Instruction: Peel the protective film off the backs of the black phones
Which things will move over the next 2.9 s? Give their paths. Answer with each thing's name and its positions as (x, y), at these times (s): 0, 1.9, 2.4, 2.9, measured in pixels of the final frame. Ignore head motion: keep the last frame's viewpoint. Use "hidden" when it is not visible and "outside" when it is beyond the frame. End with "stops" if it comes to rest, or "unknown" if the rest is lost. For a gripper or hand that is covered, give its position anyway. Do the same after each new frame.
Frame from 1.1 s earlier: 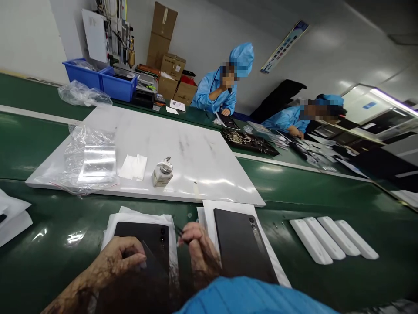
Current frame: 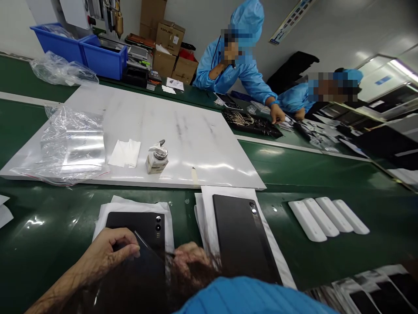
black tweezers: (174, 256) hidden (159, 250) hidden

